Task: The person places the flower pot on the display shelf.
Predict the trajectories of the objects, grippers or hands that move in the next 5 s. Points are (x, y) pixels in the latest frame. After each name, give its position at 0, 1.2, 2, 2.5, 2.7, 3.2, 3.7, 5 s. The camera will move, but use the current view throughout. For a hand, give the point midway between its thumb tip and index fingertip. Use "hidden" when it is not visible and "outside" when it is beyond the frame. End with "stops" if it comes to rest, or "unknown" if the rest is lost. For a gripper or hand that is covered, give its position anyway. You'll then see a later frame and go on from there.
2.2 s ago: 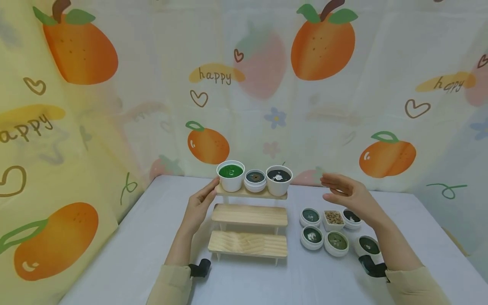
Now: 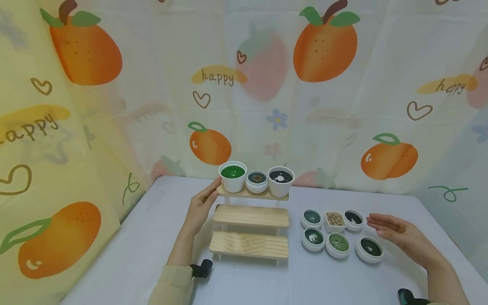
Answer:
round white pot with dark green top: (369, 250) (369, 249) (369, 249) (370, 245) (370, 242) (368, 234) (352, 226) (308, 216)
right hand: (366, 222) (362, 243) (362, 245) (363, 241) (364, 238) (362, 230) (346, 222) (302, 214)

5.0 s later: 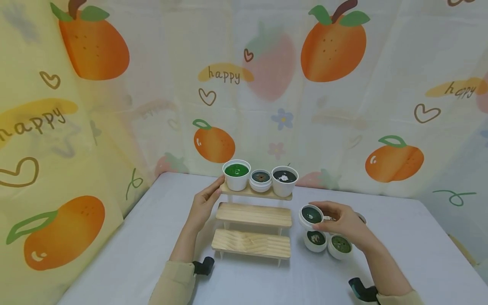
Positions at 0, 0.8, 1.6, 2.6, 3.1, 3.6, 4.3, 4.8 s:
round white pot with dark green top: (311, 217) (290, 216) (269, 211) (239, 207) (232, 207) stops
right hand: (305, 214) (285, 212) (265, 209) (235, 203) (227, 204) (225, 203) (227, 203) (236, 206)

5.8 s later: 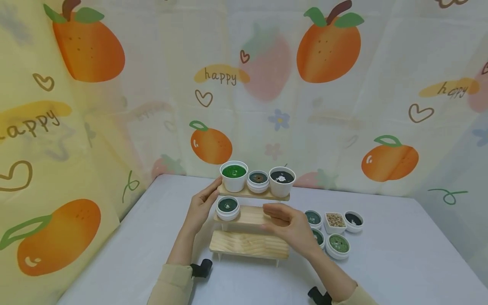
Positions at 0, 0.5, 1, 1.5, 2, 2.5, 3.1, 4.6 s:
right hand: (258, 215) (286, 216) (318, 215) (329, 221) (332, 229) (333, 235) (332, 240) (333, 241)

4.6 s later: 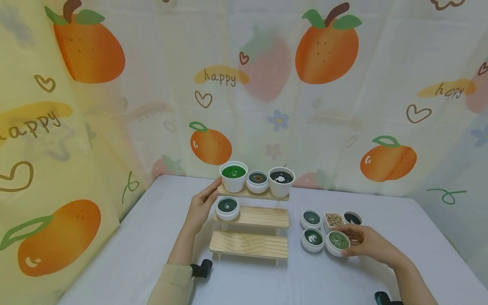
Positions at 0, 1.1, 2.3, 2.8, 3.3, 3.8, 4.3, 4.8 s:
round white pot with light green top: (338, 243) (334, 228) (299, 214) (282, 216) (268, 212) (258, 211) stops
right hand: (332, 241) (326, 226) (293, 213) (276, 214) (262, 209) (252, 208) stops

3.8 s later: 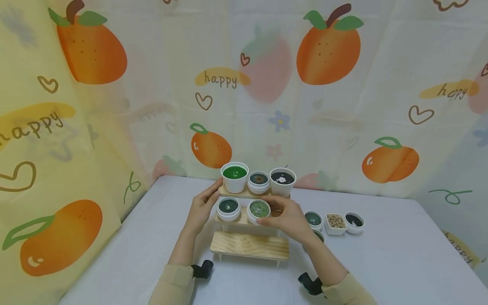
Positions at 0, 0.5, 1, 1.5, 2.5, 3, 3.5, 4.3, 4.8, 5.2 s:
right hand: (253, 208) (249, 209) (249, 208) (249, 209) (262, 209) (282, 211) (303, 213) (314, 224) (313, 231) (312, 234)

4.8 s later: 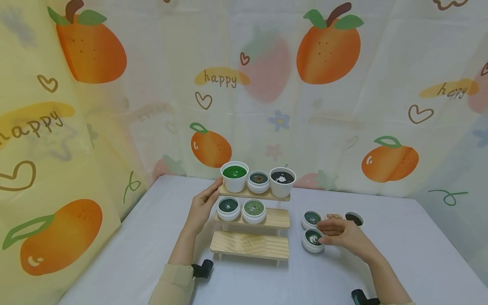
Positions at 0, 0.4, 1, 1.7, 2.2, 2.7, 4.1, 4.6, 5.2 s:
round white pot with white-patched green top: (313, 241) (313, 240) (312, 240) (312, 240) (311, 239) (310, 235) (292, 214) (284, 212) (280, 213)
right hand: (313, 231) (312, 233) (309, 237) (309, 237) (307, 236) (306, 232) (290, 212) (281, 212) (278, 211)

